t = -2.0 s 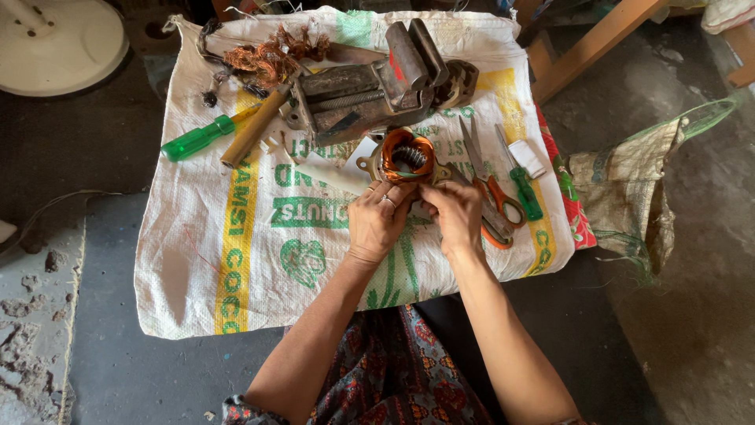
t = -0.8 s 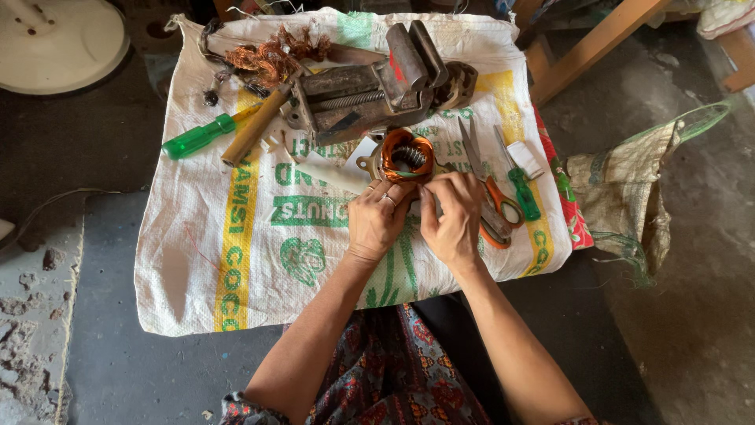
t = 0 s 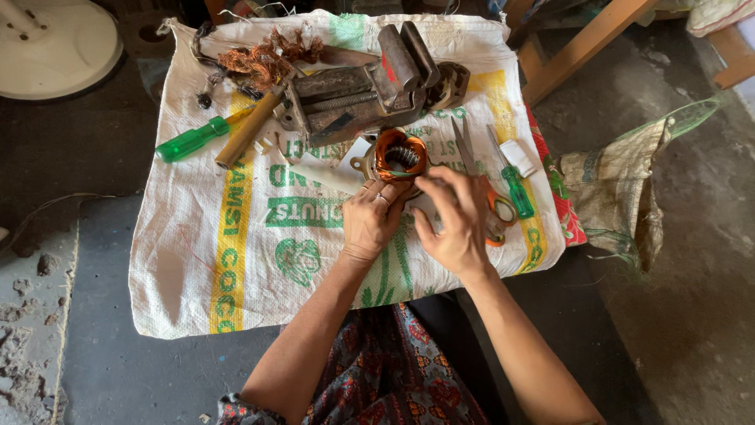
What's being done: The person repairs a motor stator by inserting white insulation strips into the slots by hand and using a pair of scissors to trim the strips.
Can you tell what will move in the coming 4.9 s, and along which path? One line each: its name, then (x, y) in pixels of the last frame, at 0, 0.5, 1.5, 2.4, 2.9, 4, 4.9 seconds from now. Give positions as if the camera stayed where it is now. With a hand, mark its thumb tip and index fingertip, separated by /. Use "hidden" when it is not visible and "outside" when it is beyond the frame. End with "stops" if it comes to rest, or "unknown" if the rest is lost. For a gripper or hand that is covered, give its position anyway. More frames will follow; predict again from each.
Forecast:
right hand: (418, 206)/(426, 183) (421, 190)/(425, 192) (423, 196)/(424, 183) (428, 189)/(425, 195) (427, 204)/(427, 178) (425, 201)/(440, 178) (426, 190)/(427, 196)

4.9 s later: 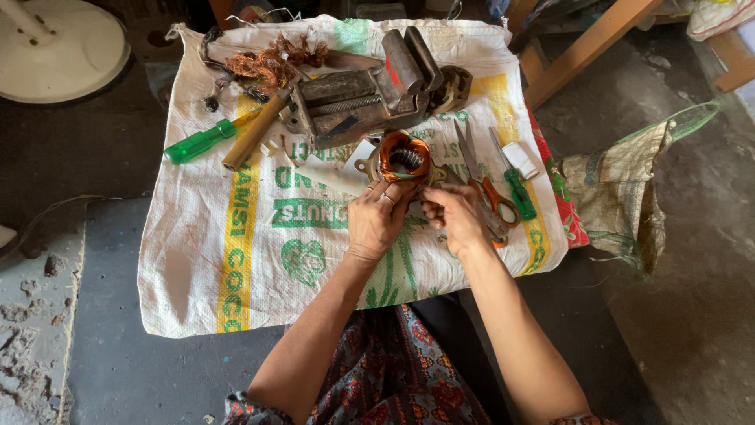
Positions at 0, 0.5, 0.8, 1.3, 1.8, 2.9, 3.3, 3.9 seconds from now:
right hand: (428, 193)/(429, 198) (429, 203)/(430, 187) (424, 197)/(427, 192) (430, 196)/(427, 201) (421, 202)/(426, 186) (440, 192)/(450, 178) (424, 198)/(426, 189) (419, 197)/(425, 195)

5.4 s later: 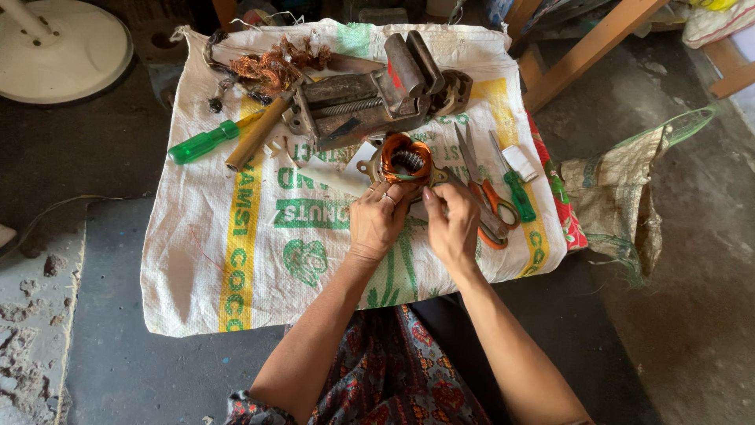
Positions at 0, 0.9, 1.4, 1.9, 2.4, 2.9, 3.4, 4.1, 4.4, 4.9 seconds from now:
right hand: (426, 191)/(429, 202) (424, 201)/(429, 188) (429, 192)/(426, 201) (422, 208)/(434, 189) (427, 193)/(434, 198) (451, 185)/(457, 176) (426, 195)/(430, 189) (436, 198)/(454, 178) (424, 201)/(429, 190) (435, 190)/(431, 197)

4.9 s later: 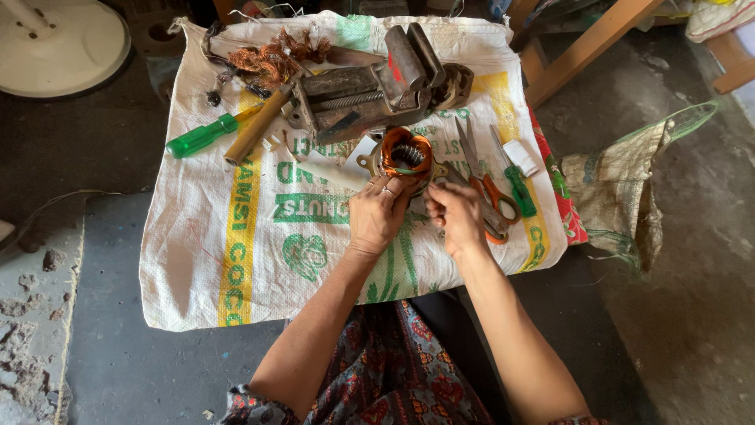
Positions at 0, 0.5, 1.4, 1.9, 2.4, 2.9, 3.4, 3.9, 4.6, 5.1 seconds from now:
flat metal knife blade: (479, 204) (479, 204) (479, 204) (479, 204) (479, 204) (479, 204) (479, 204) (479, 204) (479, 204) (472, 174)
left hand: (406, 189)/(403, 182) (404, 189)/(403, 181) (407, 188)/(405, 183) (406, 190)/(405, 182) (404, 188)/(401, 184) (403, 189)/(401, 183) (405, 189)/(400, 182) (405, 188)/(401, 179) (412, 210)/(409, 202) (424, 199)/(421, 194)
right hand: (434, 186)/(431, 194) (431, 201)/(437, 183) (446, 188)/(453, 184) (426, 193)/(431, 186) (435, 187)/(431, 196) (427, 203)/(440, 185) (426, 192)/(430, 189) (427, 195)/(424, 206) (469, 196)/(470, 195) (457, 184)/(459, 177)

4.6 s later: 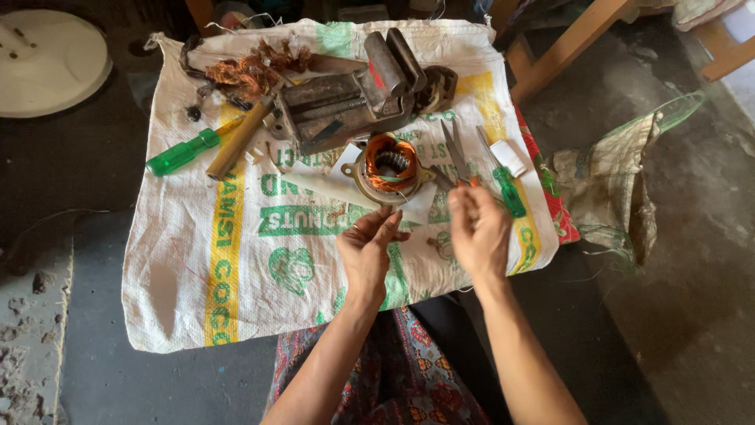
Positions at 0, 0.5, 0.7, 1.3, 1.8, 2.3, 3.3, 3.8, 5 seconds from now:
flat metal knife blade: (447, 185) (445, 185) (444, 180) (441, 207) (430, 208) (437, 199) stops
left hand: (396, 215)/(394, 206) (409, 203)/(406, 198) (405, 211)/(403, 203) (389, 217)/(389, 205) (396, 218)/(400, 207) (398, 208)/(396, 200) stops
right hand: (453, 198)/(455, 197) (443, 186)/(444, 178) (454, 183)/(454, 181) (435, 215)/(437, 192) (430, 212)/(423, 199) (426, 205)/(415, 196) stops

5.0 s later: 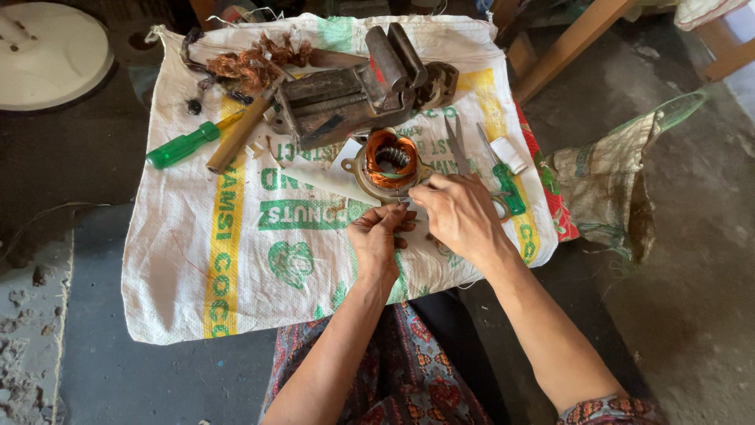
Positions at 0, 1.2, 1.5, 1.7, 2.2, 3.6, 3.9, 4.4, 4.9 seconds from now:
orange-handled scissors: (467, 172) (467, 172) (467, 172) (467, 172) (467, 172) (467, 172) (469, 183) (493, 223) (499, 233)
right hand: (429, 201)/(416, 195) (432, 200)/(418, 194) (429, 207)/(416, 198) (426, 198)/(415, 189) (422, 198)/(414, 190) (478, 216)/(490, 195) (475, 219)/(490, 175) (517, 253)/(505, 193) (572, 243)/(516, 240)

